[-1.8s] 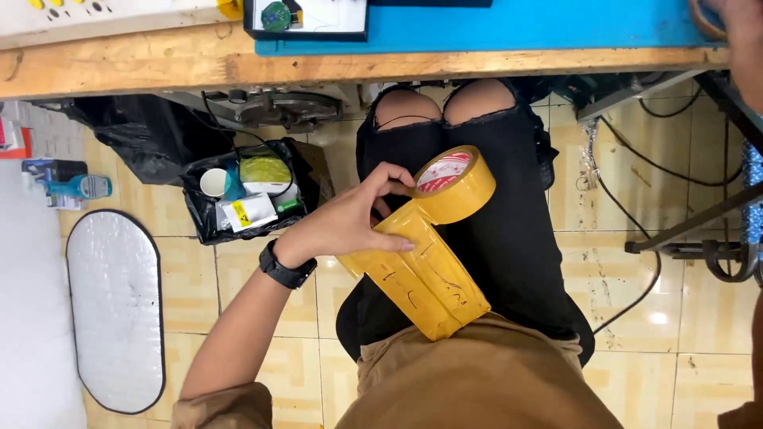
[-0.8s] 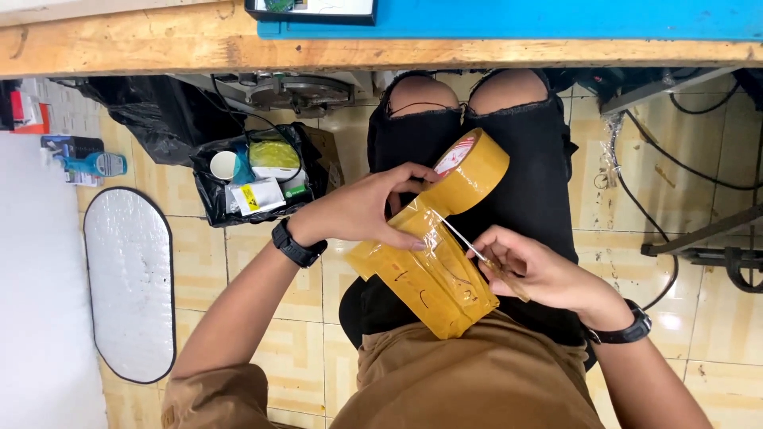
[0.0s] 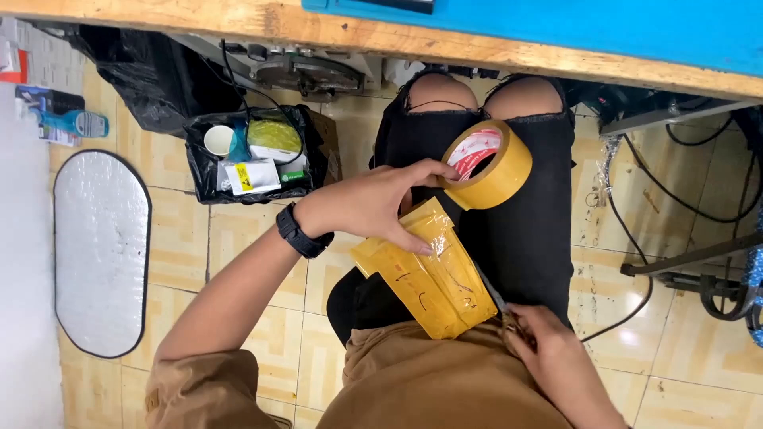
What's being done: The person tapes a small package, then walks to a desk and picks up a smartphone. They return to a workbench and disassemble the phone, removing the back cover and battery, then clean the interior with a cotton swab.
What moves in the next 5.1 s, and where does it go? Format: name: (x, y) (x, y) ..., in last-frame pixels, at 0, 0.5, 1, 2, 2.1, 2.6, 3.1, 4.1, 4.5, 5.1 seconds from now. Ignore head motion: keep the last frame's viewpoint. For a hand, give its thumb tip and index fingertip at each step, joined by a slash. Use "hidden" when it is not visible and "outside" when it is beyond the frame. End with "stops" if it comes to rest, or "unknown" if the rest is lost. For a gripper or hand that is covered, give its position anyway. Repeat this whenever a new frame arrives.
small package wrapped in yellow-brown tape: (429, 272) (437, 270) (467, 281) (441, 284) (438, 279) (445, 282) (475, 286) (486, 292) (485, 295) (470, 294)
roll of brown packing tape: (485, 164) (502, 185) stops
scissors with gold handles: (504, 312) (512, 338) stops
left hand: (429, 256)/(458, 180) (442, 253)/(463, 168) (454, 292)/(448, 199) (440, 250)/(436, 238) (439, 244)/(431, 234) (435, 256)/(433, 238) (410, 314)/(397, 225) (421, 284)/(407, 246) (398, 265)/(439, 241) (414, 321)/(426, 307)
right hand: (507, 338)/(509, 307) (496, 209)/(501, 179) (467, 247)/(463, 208) (475, 234)/(457, 213) (501, 231)/(480, 195) (466, 266)/(471, 207) (497, 281)/(470, 244) (517, 311)/(488, 263) (547, 309)/(490, 267) (532, 291)/(523, 223)

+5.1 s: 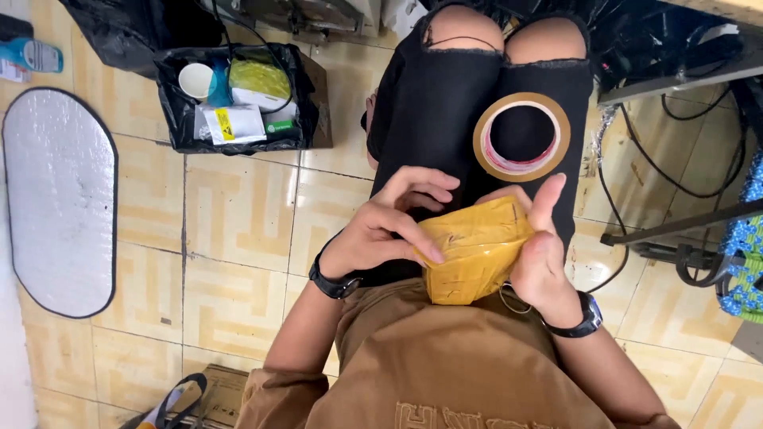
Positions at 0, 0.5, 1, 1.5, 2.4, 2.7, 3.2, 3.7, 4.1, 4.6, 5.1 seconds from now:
small package wrapped in yellow-brown tape: (473, 250) (462, 254) (443, 238) (457, 245) (443, 239) (417, 227) (412, 221) (410, 220) (465, 221) (506, 186) (494, 204)
roll of brown packing tape: (521, 137) (521, 137) (521, 137) (521, 137) (521, 137) (521, 137) (521, 137) (523, 137) (618, 206) (606, 157) (576, 146)
scissors with gold handles: (513, 298) (513, 298) (503, 281) (608, 307) (643, 259) (537, 274) (516, 295) (534, 297) stops
left hand: (429, 269)/(442, 255) (429, 270)/(435, 263) (423, 270)/(433, 262) (433, 283)/(441, 278) (411, 262)/(389, 242) (316, 169)/(341, 175) (259, 143)/(221, 122) (400, 244)/(495, 247) (519, 265)/(465, 181) (547, 224)/(494, 154) (512, 266)/(475, 149)
right hand: (556, 240)/(554, 167) (540, 239)/(476, 213) (515, 307)/(504, 267) (626, 351)/(608, 292) (640, 304)/(639, 239) (543, 309)/(539, 272) (531, 312)/(515, 283) (542, 182)/(555, 164) (620, 273)/(639, 238) (603, 206)/(612, 181) (578, 202)/(598, 175)

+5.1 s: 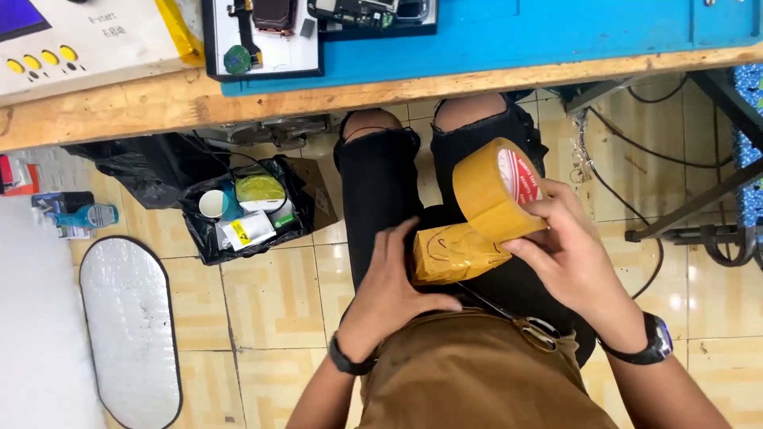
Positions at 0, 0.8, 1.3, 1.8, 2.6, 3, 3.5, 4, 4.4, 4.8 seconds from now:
small package wrapped in yellow-brown tape: (457, 253) (465, 251) (465, 251) (465, 251) (465, 251) (446, 274) (421, 275) stops
roll of brown packing tape: (500, 191) (505, 248) (570, 279) (556, 239) (545, 214) (496, 202) (434, 193) (435, 197) (434, 188) (437, 188)
scissors with gold handles: (525, 327) (525, 327) (525, 327) (525, 327) (525, 327) (525, 327) (525, 327) (524, 332) (519, 312) (463, 266)
left hand: (466, 313)/(417, 216) (442, 222)/(443, 224) (408, 295)/(419, 303) (410, 279)/(409, 281) (454, 305)/(395, 235) (440, 290)/(379, 247) (398, 250)/(387, 213) (397, 258)/(419, 202) (399, 259)/(419, 199) (400, 262)/(422, 191)
right hand: (509, 241)/(518, 214) (484, 327)/(540, 285) (537, 328)/(587, 291) (509, 277)/(554, 267) (499, 252)/(544, 237) (482, 267)/(507, 220) (433, 227)/(431, 178) (540, 352)/(518, 312) (527, 342)/(512, 311) (461, 287)/(453, 266)

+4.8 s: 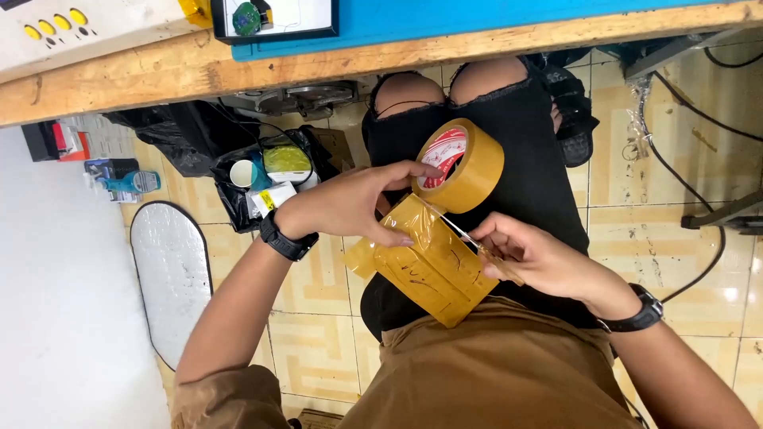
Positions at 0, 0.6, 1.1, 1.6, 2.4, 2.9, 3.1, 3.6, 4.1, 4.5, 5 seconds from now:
small package wrapped in yellow-brown tape: (432, 261) (412, 264) (405, 266) (402, 284) (391, 287) (403, 291) (405, 292) (404, 296) (414, 303) (419, 282) (418, 293)
roll of brown packing tape: (458, 166) (453, 152) (471, 157) (477, 204) stops
scissors with gold handles: (483, 250) (521, 307) (526, 318) stops
left hand: (412, 245)/(442, 168) (398, 248)/(427, 172) (403, 245)/(413, 137) (403, 298)/(398, 189) (380, 307)/(348, 243) (384, 307)/(341, 247) (383, 297)/(344, 244) (391, 306)/(356, 238) (342, 271)/(364, 234) (404, 307)/(366, 263) (408, 311)/(376, 275)
right hand: (478, 272)/(472, 249) (535, 335)/(521, 297) (451, 213)/(483, 191) (420, 292)/(423, 209) (434, 290)/(440, 196) (438, 293)/(417, 288) (444, 298)/(423, 281) (445, 302)/(412, 308) (447, 311)/(419, 296) (434, 270)/(420, 229) (445, 287)/(424, 260)

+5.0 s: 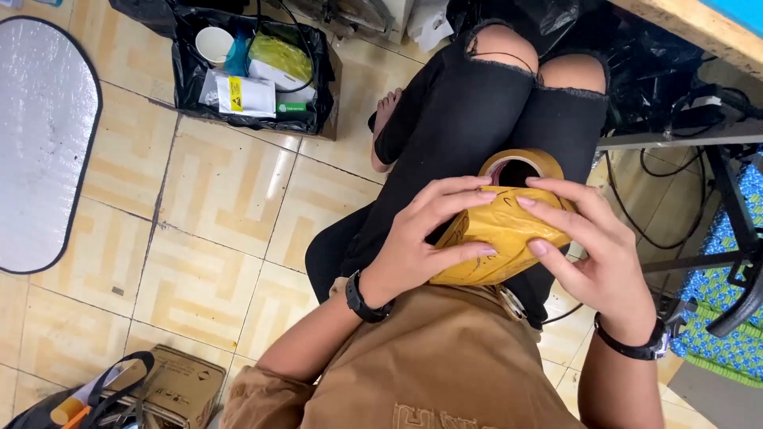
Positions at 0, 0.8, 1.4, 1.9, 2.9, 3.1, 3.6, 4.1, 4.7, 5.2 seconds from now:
small package wrapped in yellow-brown tape: (498, 235) (490, 236) (484, 231) (465, 223) (438, 266) (437, 263) (434, 263) (429, 240) stops
roll of brown packing tape: (521, 178) (521, 178) (521, 178) (521, 178) (521, 178) (521, 178) (521, 178) (522, 190) (508, 181) (465, 149)
scissors with gold handles: (511, 302) (511, 302) (511, 302) (510, 306) (595, 321) (578, 298) (565, 288) (610, 283) outside hidden
left hand: (492, 248)/(491, 197) (470, 263)/(466, 214) (463, 208)/(459, 208) (442, 188)/(435, 187) (526, 270)/(515, 270) (531, 258)/(520, 262) (529, 270)/(527, 255) (524, 224)/(519, 227) (516, 230)/(515, 212) (468, 185)/(462, 168)
right hand: (532, 237)/(523, 204) (519, 227)/(507, 196) (518, 215)/(505, 184) (504, 312)/(504, 294) (605, 370)/(591, 321) (595, 327)/(576, 296) (581, 310)/(560, 283) (632, 310)/(605, 277) outside unknown

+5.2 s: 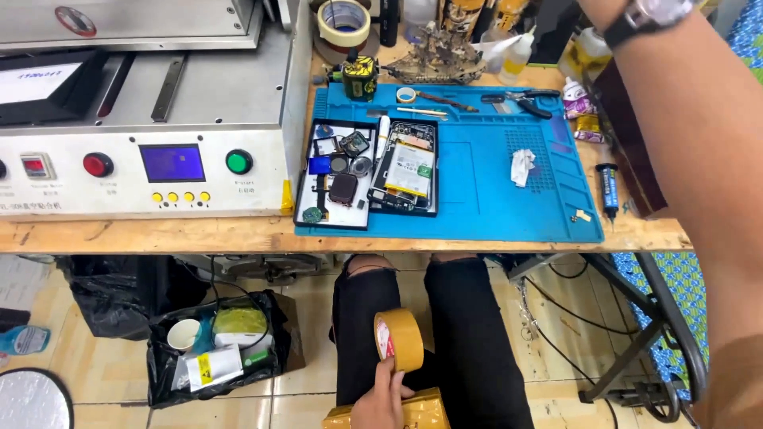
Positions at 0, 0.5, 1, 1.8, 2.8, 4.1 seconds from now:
small package wrapped in yellow-brown tape: (399, 415) (399, 415) outside (406, 398) outside outside
roll of brown packing tape: (398, 341) (367, 336) (324, 343) (167, 77) hidden hidden
left hand: (403, 376)/(396, 362) (364, 372)/(366, 358) (325, 378)/(330, 361) (201, 124)/(149, 77) (312, 412)/(291, 386) outside/(341, 396)

